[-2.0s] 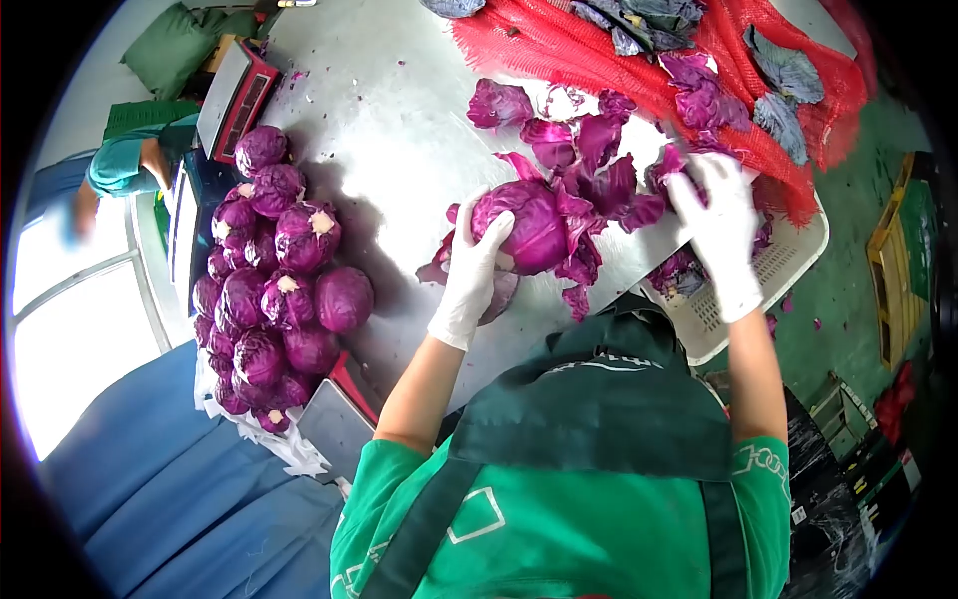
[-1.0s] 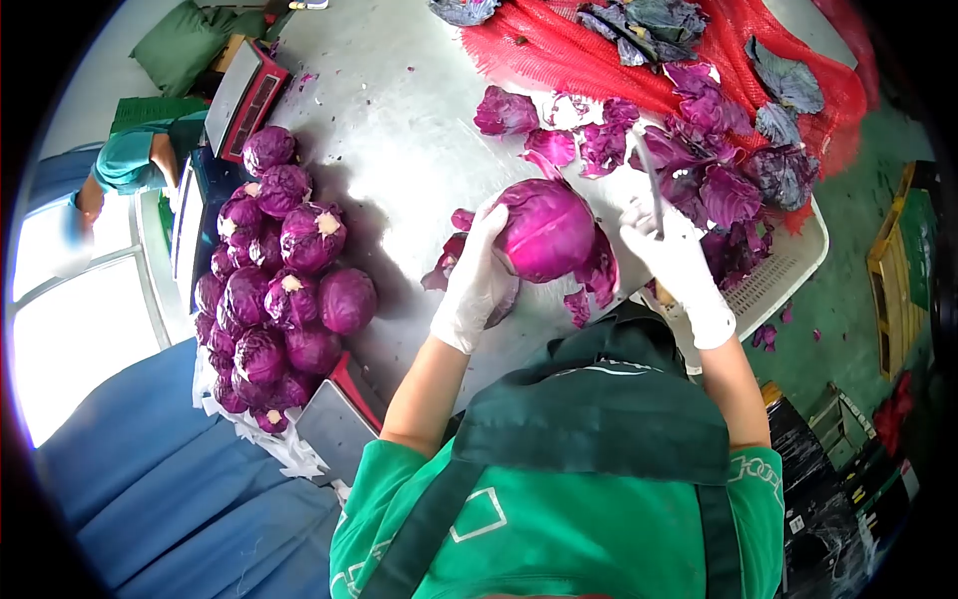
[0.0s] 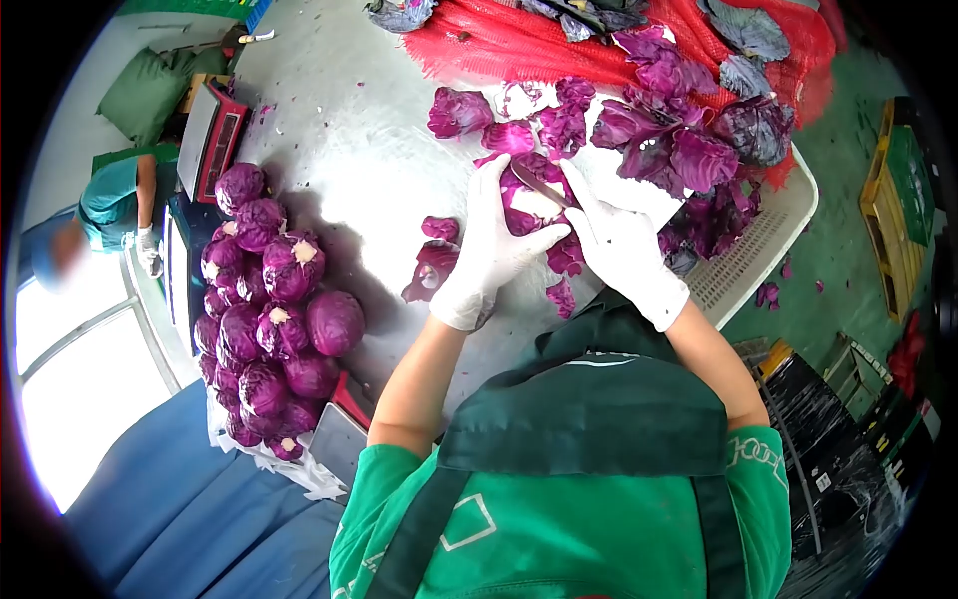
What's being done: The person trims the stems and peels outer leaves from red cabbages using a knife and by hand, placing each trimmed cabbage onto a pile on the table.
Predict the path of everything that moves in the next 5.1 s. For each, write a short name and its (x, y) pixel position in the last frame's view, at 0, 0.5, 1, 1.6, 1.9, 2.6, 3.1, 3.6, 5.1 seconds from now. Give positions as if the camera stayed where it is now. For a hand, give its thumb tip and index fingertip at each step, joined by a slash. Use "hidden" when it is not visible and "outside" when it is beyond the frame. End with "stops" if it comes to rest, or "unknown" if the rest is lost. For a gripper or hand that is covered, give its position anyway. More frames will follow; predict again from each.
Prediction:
trimmed red cabbage: (531, 195) (546, 213) (530, 209) (527, 205) (525, 202) (499, 234) (508, 249) (522, 252) (464, 260)
knife with a wooden handle: (548, 190) (551, 199) (555, 208) (565, 170) (562, 175) (558, 186) (554, 193) hidden hidden
left hand: (562, 231)/(505, 155) (569, 244)/(514, 167) (558, 245)/(484, 175) (562, 234)/(482, 174) (558, 229)/(478, 177) (534, 270)/(452, 209) (528, 286)/(453, 220) (538, 289)/(470, 220) (396, 286)/(439, 235)
right hand: (568, 214)/(567, 160) (613, 139)/(608, 132) (569, 234)/(587, 174) (577, 194)/(569, 161) (604, 159)/(590, 155) (520, 232)/(537, 206) (546, 232)/(569, 205) (580, 201)/(590, 196) (492, 230)/(492, 187)

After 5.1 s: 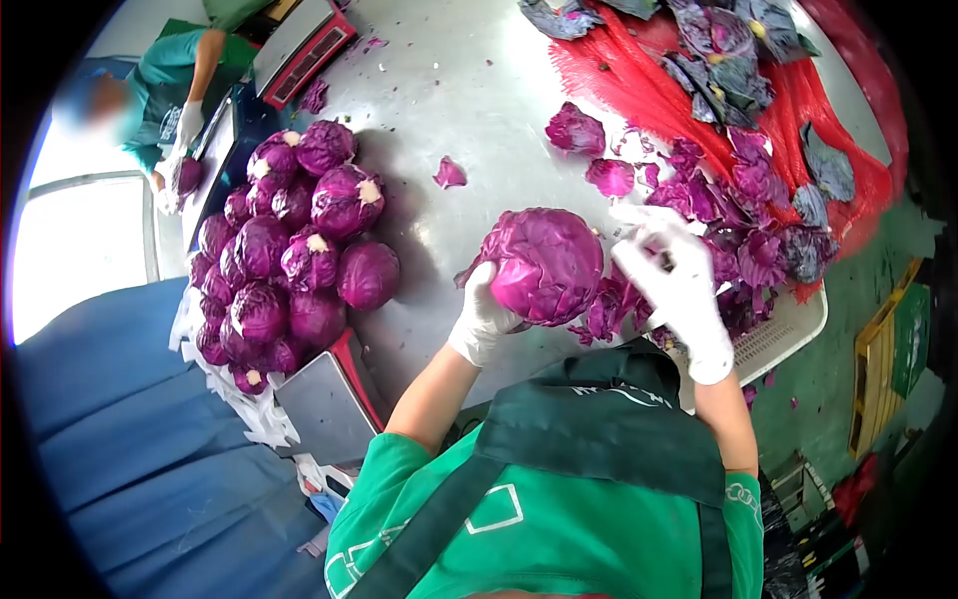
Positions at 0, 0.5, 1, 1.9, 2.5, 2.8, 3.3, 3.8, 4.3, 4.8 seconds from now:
trimmed red cabbage: (542, 265) (514, 268) (247, 187) (249, 199) stops
red cabbage with dark outer leaves: (718, 33) (718, 33) (718, 33) (718, 33) (718, 33) (726, 49) (696, 109) (579, 220) (567, 266) (546, 263)
knife with a wooden handle: hidden (662, 110) (745, 219) (797, 337) (784, 79) (762, 148) (759, 96) (660, 251) (640, 182) (605, 296)
dark blue-green cabbage leaf: hidden hidden hidden (700, 84) (705, 104) (708, 113) (704, 118) stops
left hand: (486, 263)/(533, 233) (464, 251)/(515, 234) (250, 176)/(209, 195) (436, 154)/(427, 97) (761, 37)/(756, 38) (753, 25)/(725, 14) (692, 118)/(647, 79) (595, 230)/(556, 176) (585, 307)/(568, 214) (580, 292)/(546, 217)
right hand: (615, 249)/(623, 214) (650, 137)/(662, 128) (541, 312)/(526, 258) (772, 345)/(786, 341) (771, 54)/(765, 54) (747, 132)/(736, 133) (736, 87)/(732, 91) (621, 265)/(623, 243) (643, 204)/(653, 189) (611, 313)/(617, 301)

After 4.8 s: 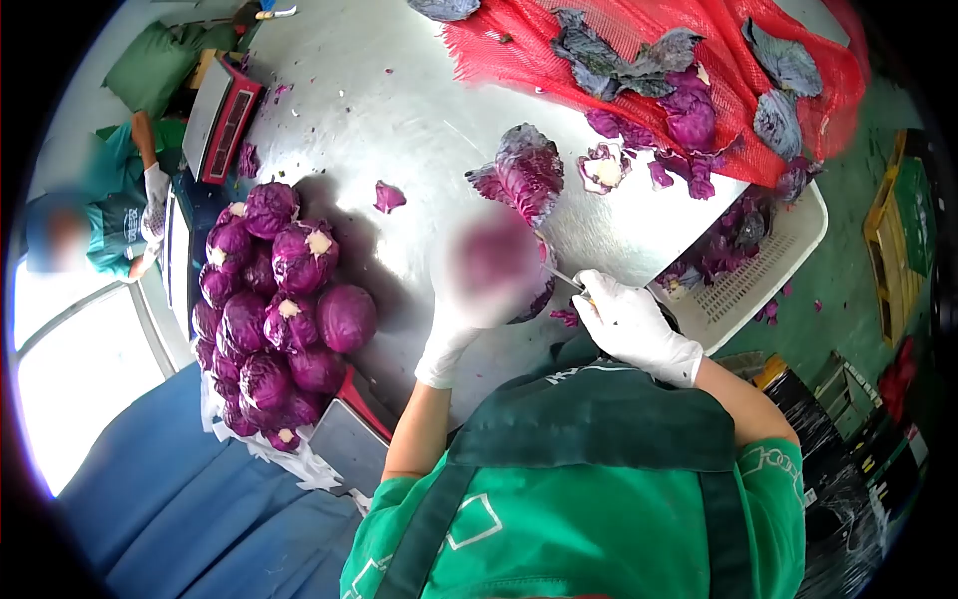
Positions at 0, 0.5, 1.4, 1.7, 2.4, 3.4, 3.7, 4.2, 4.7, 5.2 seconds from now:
red cabbage with dark outer leaves: (500, 264) (507, 266) (534, 235) (538, 241) (538, 254) (528, 251) (531, 258) (537, 259) (522, 258) (525, 262)
knife with a wooden handle: (569, 282) (600, 228) (650, 132) (561, 239) (635, 125) (544, 218) (547, 226) (552, 239) (556, 253) (546, 243)
left hand: (534, 291)/(481, 220) (527, 287)/(476, 222) (526, 243)/(486, 194) (541, 248)/(504, 199) (534, 271)/(485, 226) (527, 263)/(484, 222) (530, 278)/(480, 239) (545, 285)/(482, 235) (533, 271)/(479, 235) (528, 274)/(479, 261)
right hand: (579, 298)/(583, 282) (576, 267)/(579, 259) (655, 185)/(639, 184) (594, 263)/(587, 222) (646, 161)/(645, 137) (565, 238)/(556, 206) (602, 177)/(597, 179) (578, 174)/(583, 150) (580, 289)/(577, 252) (566, 274)/(566, 233)

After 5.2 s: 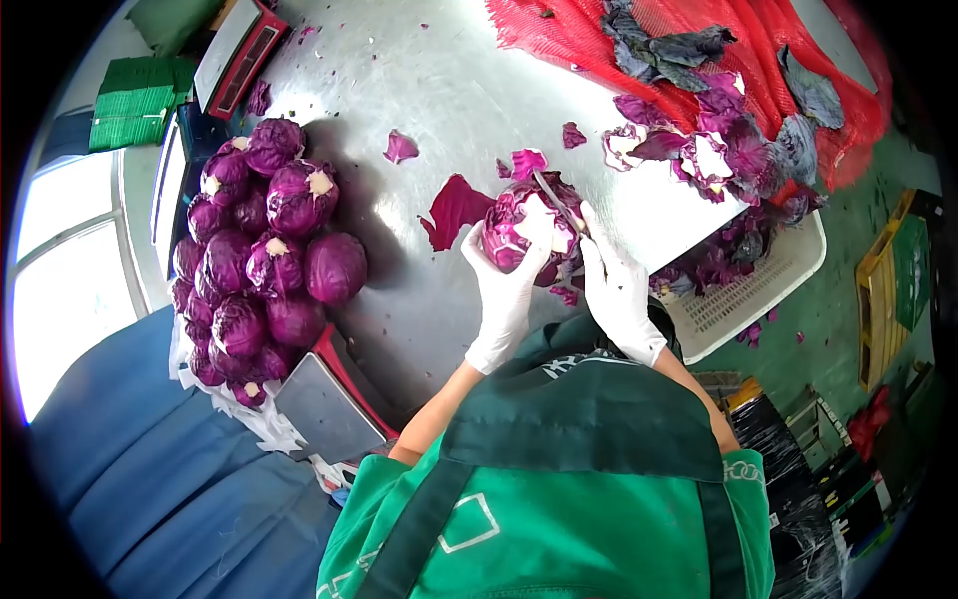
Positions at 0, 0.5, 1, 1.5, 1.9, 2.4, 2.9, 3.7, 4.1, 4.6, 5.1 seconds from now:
red cabbage with dark outer leaves: (533, 232) (538, 230) (533, 225) (545, 234) (545, 221) (542, 217) (552, 213) (565, 221) (530, 237) (516, 233) (514, 233)
knife with a wooden handle: (564, 210) (558, 208) (539, 204) (640, 97) (545, 173) (591, 112) (546, 118) (582, 185) (572, 190) (558, 197) (534, 195)
left hand: (541, 239)/(488, 221) (553, 242)/(495, 200) (549, 229)/(495, 188) (563, 251)/(508, 189) (552, 237)/(517, 172) (549, 249)/(518, 173) (572, 241)/(537, 158) (583, 256)/(573, 185) (546, 268)/(498, 202) (522, 243)/(506, 200) (538, 250)/(524, 195)
right hand: (581, 244)/(586, 203) (590, 238)/(580, 183) (578, 223)/(561, 175) (645, 123)/(642, 109) (563, 216)/(571, 161) (575, 162)/(601, 105) (575, 148)/(586, 148) (589, 204)/(601, 195) (588, 184)/(600, 184) (541, 242)/(559, 189) (555, 229)/(560, 191)

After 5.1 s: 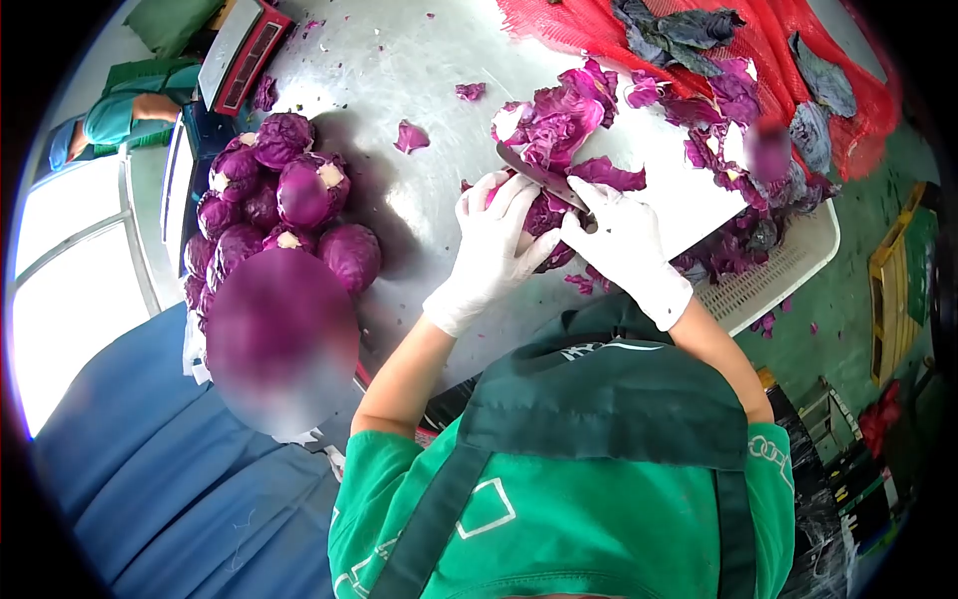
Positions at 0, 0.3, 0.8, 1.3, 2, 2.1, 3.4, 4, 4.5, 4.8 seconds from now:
red cabbage with dark outer leaves: (528, 222) (537, 221) (534, 216) (531, 211) (526, 226) (523, 225) (527, 243) (518, 240) (524, 232) (521, 232)
knife with a wooden handle: (548, 183) (553, 183) (569, 167) (553, 171) (554, 162) (554, 161) hidden (550, 179) (610, 144) (543, 227)
right hand: (570, 217)/(574, 178) (582, 214)/(583, 180) (572, 199)/(577, 175) (571, 200)/(572, 170) (565, 182)/(582, 158) (547, 215)/(568, 183) (577, 163)/(576, 156) (556, 204)/(561, 183) (598, 166)/(601, 150) (565, 258)/(572, 201)

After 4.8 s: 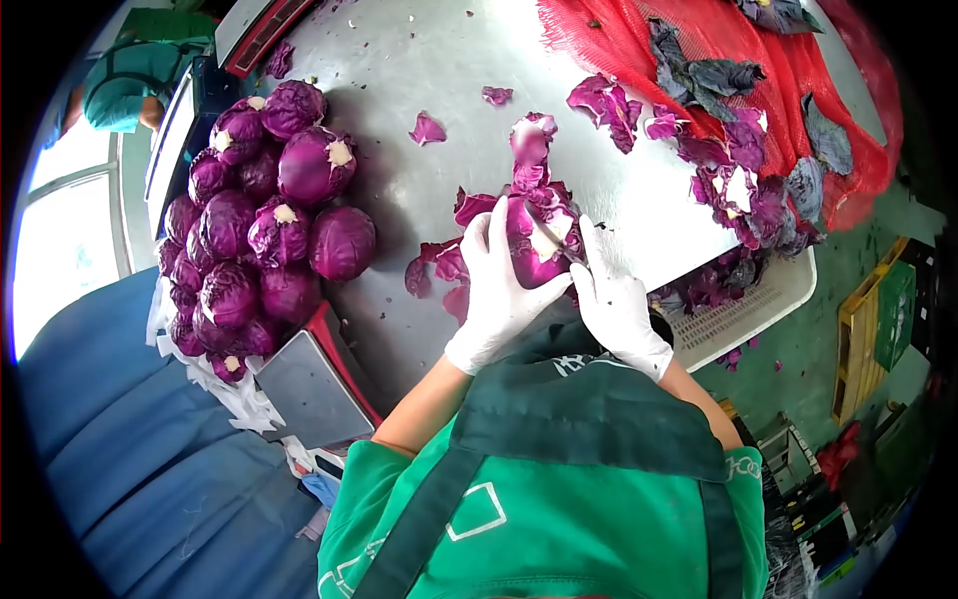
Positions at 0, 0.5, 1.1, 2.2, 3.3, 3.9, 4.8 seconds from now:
red cabbage with dark outer leaves: (536, 240) (544, 232) (533, 252) (532, 254) (519, 268) (496, 280) (497, 246)
knife with a wooden handle: (555, 238) (562, 215) (626, 193) (571, 193) (568, 182) (492, 217) (512, 182)
left hand: (565, 277)/(500, 199) (575, 265)/(514, 195) (551, 291)/(490, 223) (540, 302)/(500, 224) (527, 289)/(500, 242) (513, 307)/(461, 242) (453, 240)/(463, 214)
right hand: (573, 270)/(587, 217) (579, 240)/(585, 194) (607, 193)/(617, 179) (562, 229)/(586, 179) (559, 224)/(578, 184) (496, 277)/(512, 218) (659, 154)/(666, 152)

